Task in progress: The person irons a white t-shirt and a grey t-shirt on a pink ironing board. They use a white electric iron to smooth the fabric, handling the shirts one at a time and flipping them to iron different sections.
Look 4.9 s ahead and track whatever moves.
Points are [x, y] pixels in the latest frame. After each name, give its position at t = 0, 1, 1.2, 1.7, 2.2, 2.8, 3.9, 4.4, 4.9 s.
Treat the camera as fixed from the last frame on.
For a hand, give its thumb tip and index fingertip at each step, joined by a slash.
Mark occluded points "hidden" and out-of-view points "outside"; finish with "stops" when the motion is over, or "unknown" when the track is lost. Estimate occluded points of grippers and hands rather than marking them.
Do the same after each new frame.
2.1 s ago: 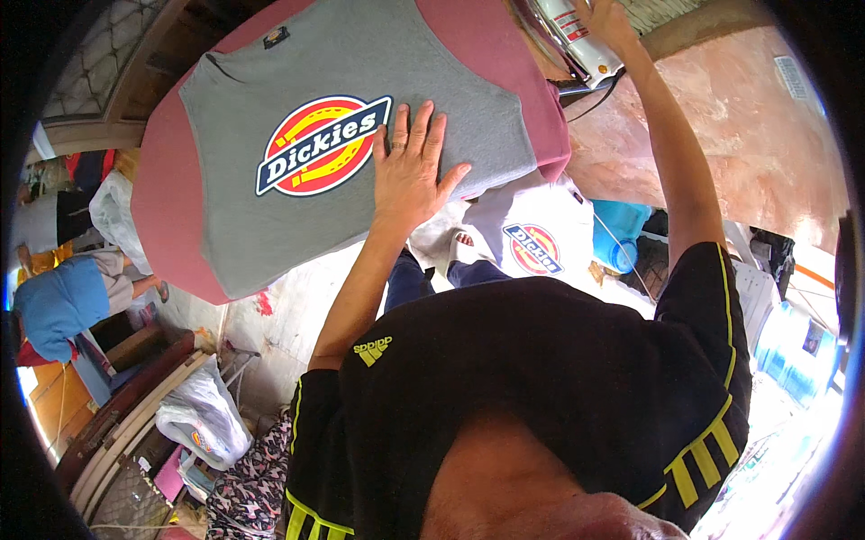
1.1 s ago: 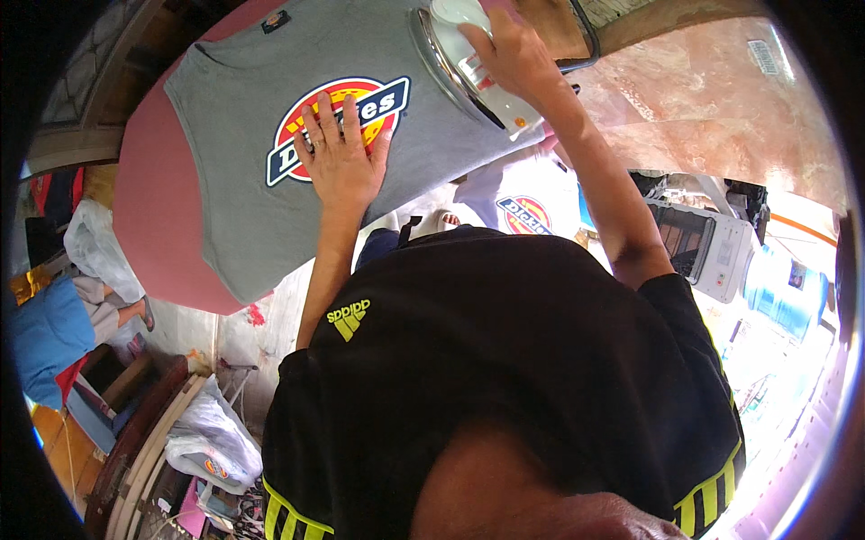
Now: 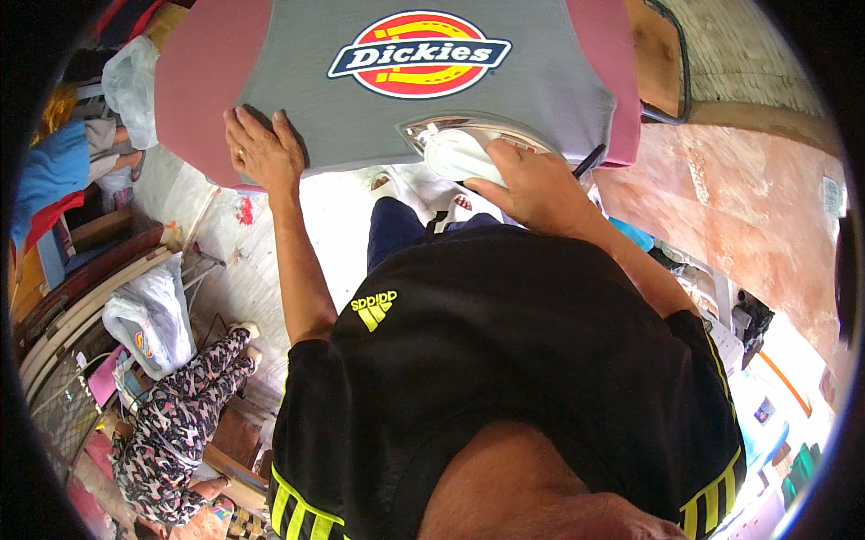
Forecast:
white electric iron: [487, 155] [271, 147] [254, 151] [271, 157] [247, 86] outside outside outside outside
grey sleeveless Dickies shirt: [419, 67] [419, 67] [419, 67] [419, 67] [432, 48] [414, 56] [421, 67] [412, 55] [412, 55]
left hand: [283, 113]/[239, 107] [238, 108]/[248, 108] [221, 103]/[230, 105] outside outside outside outside outside outside
right hand: [474, 185]/[482, 145] [260, 172]/[282, 138] [242, 176]/[263, 147] [257, 183]/[280, 163] [247, 76]/[268, 68] outside outside outside outside

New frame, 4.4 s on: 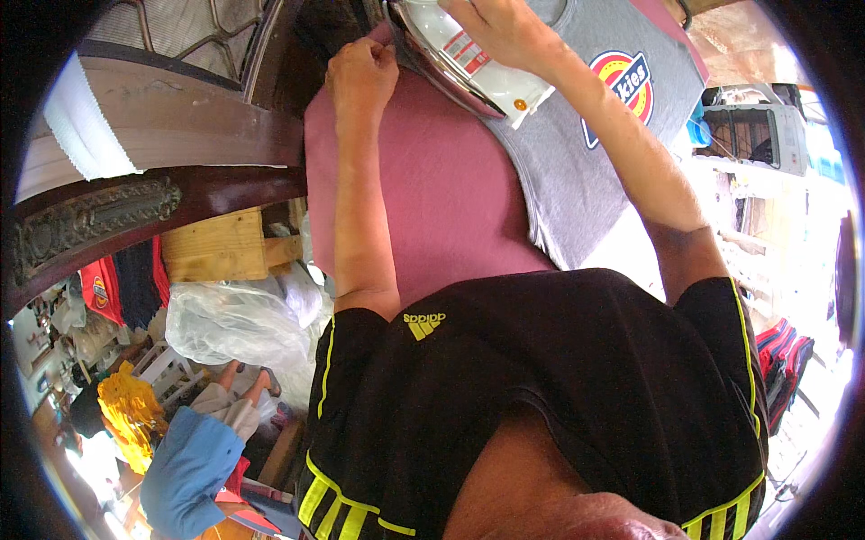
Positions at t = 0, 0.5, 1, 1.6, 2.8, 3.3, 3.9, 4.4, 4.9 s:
white electric iron: [466, 54] [458, 68] [570, 194] [552, 176] [703, 95] outside outside outside outside
left hand: [388, 46]/[379, 48] [374, 52]/[361, 45] [472, 62]/[448, 31] [569, 160]/[576, 25] [558, 124]/[527, 86] [554, 134]/[523, 93] [566, 114]/[534, 84] outside outside
right hand: [460, 20]/outside [437, 10]/[445, 13] [580, 203]/[580, 184] [565, 174]/[561, 154] [716, 82]/[713, 69] outside outside outside outside

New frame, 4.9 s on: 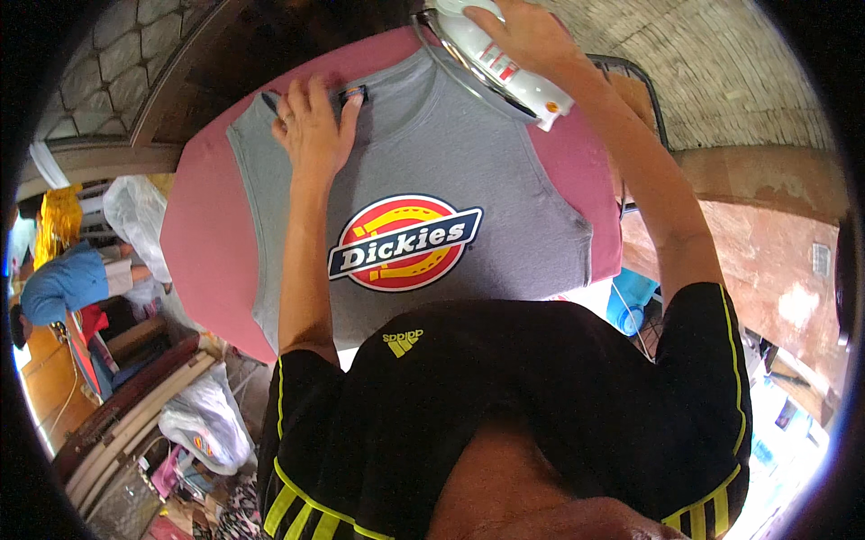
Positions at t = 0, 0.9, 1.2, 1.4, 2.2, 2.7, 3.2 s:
white electric iron: [497, 61] [361, 157] [346, 158] [397, 131] [422, 83] [395, 83] [287, 149]
left hand: [348, 93]/[320, 77] [280, 112]/[290, 89] [282, 106]/[262, 71] [275, 97]/[260, 80] [263, 103]/[257, 90] [266, 105]/[265, 94] [249, 118]/[245, 117]
right hand: [472, 15]/[491, 6] [338, 160]/[354, 119] [330, 161]/[336, 127] [392, 133]/[398, 101] [401, 68]/[411, 47] [356, 56]/[381, 45] [260, 125]/[287, 105]

